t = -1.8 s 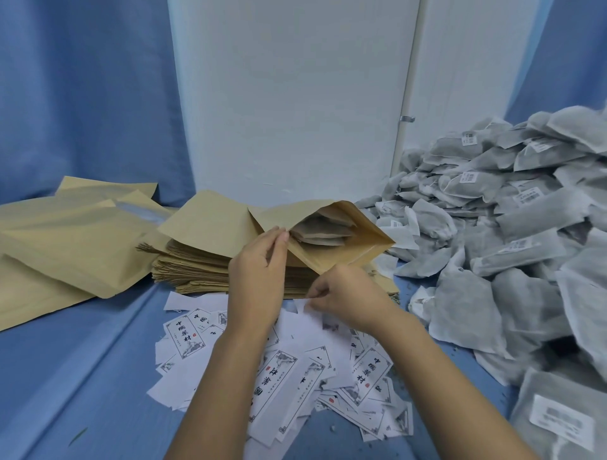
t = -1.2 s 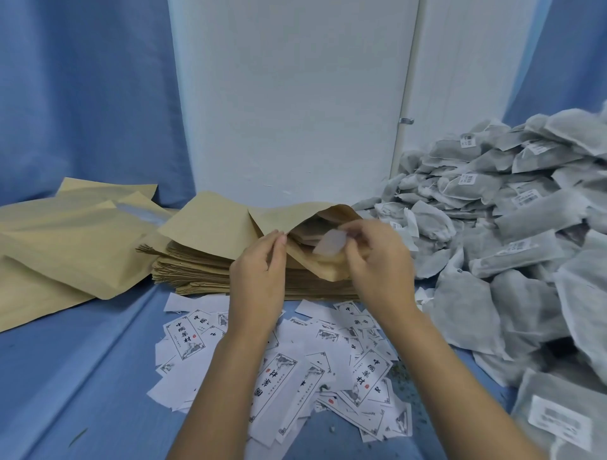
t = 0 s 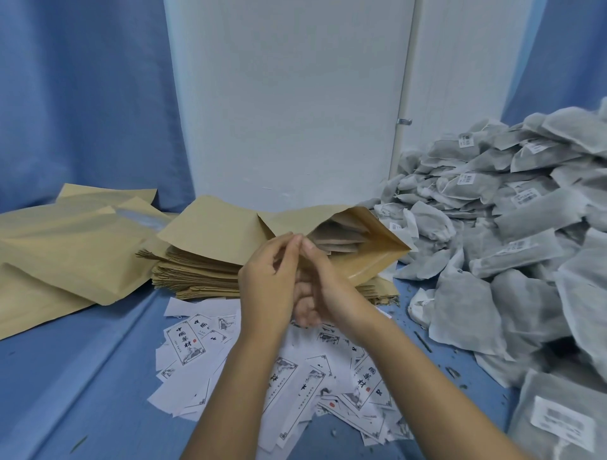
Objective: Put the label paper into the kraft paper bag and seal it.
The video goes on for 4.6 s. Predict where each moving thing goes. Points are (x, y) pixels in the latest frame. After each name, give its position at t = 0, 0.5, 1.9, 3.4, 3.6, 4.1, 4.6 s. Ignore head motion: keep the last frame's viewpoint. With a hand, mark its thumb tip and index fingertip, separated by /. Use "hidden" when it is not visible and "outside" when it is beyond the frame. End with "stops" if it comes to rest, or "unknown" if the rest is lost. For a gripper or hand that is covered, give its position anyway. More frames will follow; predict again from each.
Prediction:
kraft paper bag: (327, 241) (328, 241) (326, 241) (321, 239) (319, 240) (305, 243) (292, 245)
left hand: (296, 236)/(306, 234) (302, 248)/(302, 281) (303, 269)/(290, 281) (303, 263)/(308, 278) (309, 268)/(315, 281) (303, 266)/(296, 278) (309, 269)/(312, 285)
right hand: (296, 239)/(277, 287) (308, 264)/(309, 282) (319, 269)/(331, 279) (324, 263)/(330, 278) (325, 262)/(328, 282) (317, 268)/(330, 281) (312, 273)/(319, 287)

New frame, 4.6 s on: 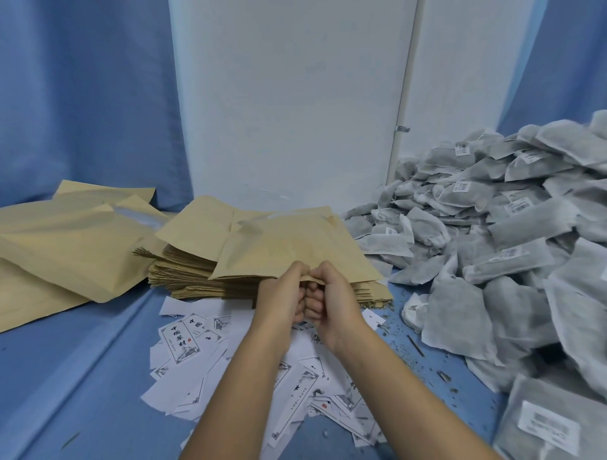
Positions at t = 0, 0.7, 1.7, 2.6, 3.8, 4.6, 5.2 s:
kraft paper bag: (289, 247) (266, 246) (250, 240) (267, 245) (310, 244) (229, 234) (66, 195)
left hand: (306, 272)/(308, 286) (303, 271)/(299, 284) (298, 277)/(300, 289) (286, 269)/(286, 282) (254, 257)/(253, 273) (238, 250)/(228, 242) (116, 196)/(112, 206)
right hand: (308, 275)/(314, 289) (309, 278)/(318, 286) (302, 279)/(309, 292) (317, 266)/(316, 285) (319, 271)/(327, 283) (291, 267)/(289, 268) (189, 200)/(183, 196)

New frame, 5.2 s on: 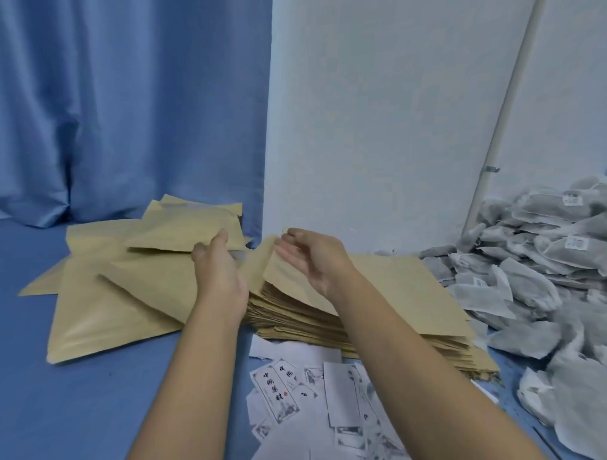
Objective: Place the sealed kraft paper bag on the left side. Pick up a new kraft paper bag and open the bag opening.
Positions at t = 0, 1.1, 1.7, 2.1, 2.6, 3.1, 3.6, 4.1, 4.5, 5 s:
kraft paper bag: (379, 289) (358, 288) (360, 283) (364, 293) (364, 295) (372, 292) (388, 293) (415, 287) (373, 248) (367, 291)
left hand: (224, 230)/(214, 236) (323, 278)/(344, 282) (407, 331)/(418, 291) (416, 351)/(424, 339) (404, 342)/(416, 324) (420, 343)/(437, 298) (387, 347)/(410, 307) (400, 331)/(397, 289) (386, 332)/(393, 306) (377, 334)/(371, 324)
right hand: (291, 239)/(285, 234) (422, 350)/(383, 316) (409, 333)/(410, 325) (415, 351)/(424, 345) (417, 355)/(415, 340) (419, 345)/(425, 341) (440, 322)/(427, 319) (436, 332)/(432, 315) (451, 344)/(411, 294) (463, 343)/(452, 291)

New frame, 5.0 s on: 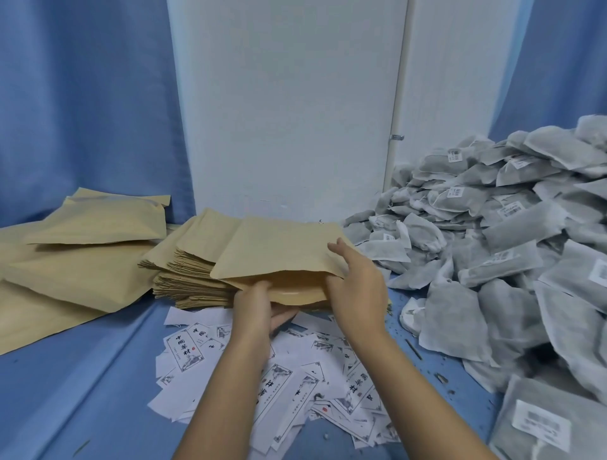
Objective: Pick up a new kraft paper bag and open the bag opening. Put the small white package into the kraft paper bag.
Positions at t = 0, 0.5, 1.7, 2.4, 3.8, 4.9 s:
kraft paper bag: (285, 256) (292, 258) (332, 252) (339, 256) (332, 250) (301, 249)
bunch of small white packages: (451, 321) (451, 321) (461, 320) (405, 306) (403, 295) (371, 248)
left hand: (273, 285)/(272, 279) (289, 261)/(271, 234) (306, 251)/(304, 234) (300, 245)/(301, 230) (288, 243)/(292, 237) (307, 253)/(300, 241)
right hand: (339, 280)/(330, 239) (343, 270)/(344, 238) (407, 278)/(405, 267) (409, 302)/(412, 285) (422, 276)/(443, 279) (368, 256)/(368, 251)

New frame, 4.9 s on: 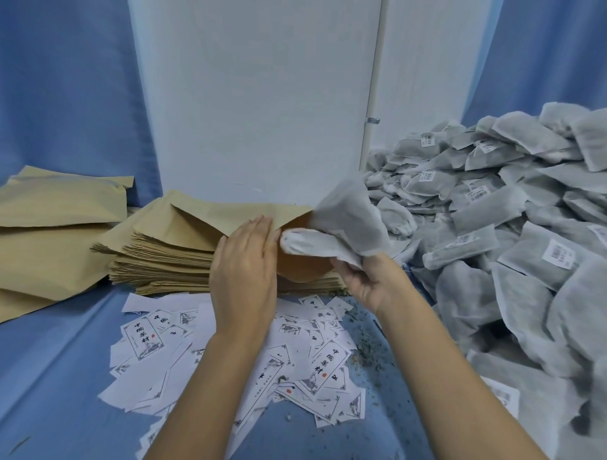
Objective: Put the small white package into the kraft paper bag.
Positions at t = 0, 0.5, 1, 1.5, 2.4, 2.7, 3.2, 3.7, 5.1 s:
kraft paper bag: (266, 230) (273, 230) (275, 232) (286, 233) (299, 219) (305, 220) (299, 213) (267, 197) (269, 223)
bunch of small white packages: (340, 230) (307, 262) (301, 252) hidden hidden hidden hidden hidden hidden
bunch of small white packages: (401, 251) (401, 251) (401, 251) (401, 251) (390, 254) (397, 251) (385, 229) (349, 237) (301, 243)
left hand: (272, 233)/(266, 222) (284, 232)/(278, 223) (283, 232)/(280, 223) (279, 238)/(280, 229) (269, 204)/(279, 208) (278, 207)/(289, 215) (265, 200)/(273, 197) (233, 185)/(231, 175) (265, 227)/(263, 216)
right hand: (337, 238)/(337, 233) (320, 242)/(331, 246) (304, 258)/(294, 235) (301, 250)/(295, 255) (383, 261)/(388, 249) (368, 268)/(383, 245) (386, 241)/(381, 231) (379, 210)/(376, 237) (288, 238)/(295, 230)

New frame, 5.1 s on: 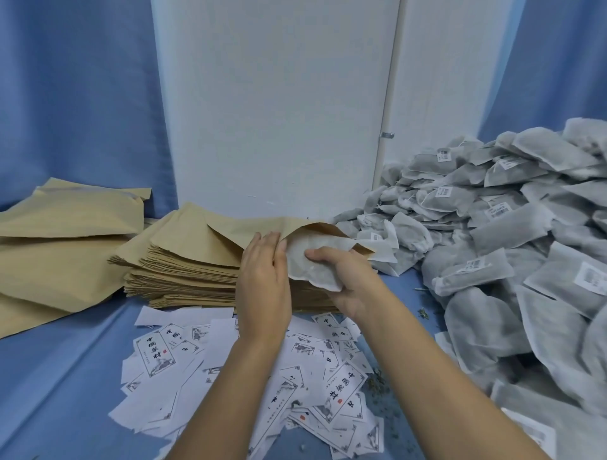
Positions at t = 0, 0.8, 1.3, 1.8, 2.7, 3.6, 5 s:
kraft paper bag: (285, 239) (306, 240) (309, 243) (338, 242) (329, 236) (301, 241) (297, 250)
bunch of small white packages: (317, 260) hidden hidden (358, 238) (355, 234) hidden hidden
small white package: (484, 325) (484, 325) (484, 325) (488, 326) (388, 268) hidden (293, 252)
left hand: (280, 243)/(278, 231) (302, 249)/(298, 239) (313, 258)/(306, 248) (329, 235)/(326, 228) (322, 238)/(318, 230) (296, 258)/(294, 242) (255, 249)/(259, 236)
right hand: (303, 254)/(309, 246) (326, 242)/(333, 247) (326, 247)/(318, 256) (418, 279)/(458, 269) (399, 250)/(384, 255) (320, 241)/(310, 250) (319, 332)/(333, 333)

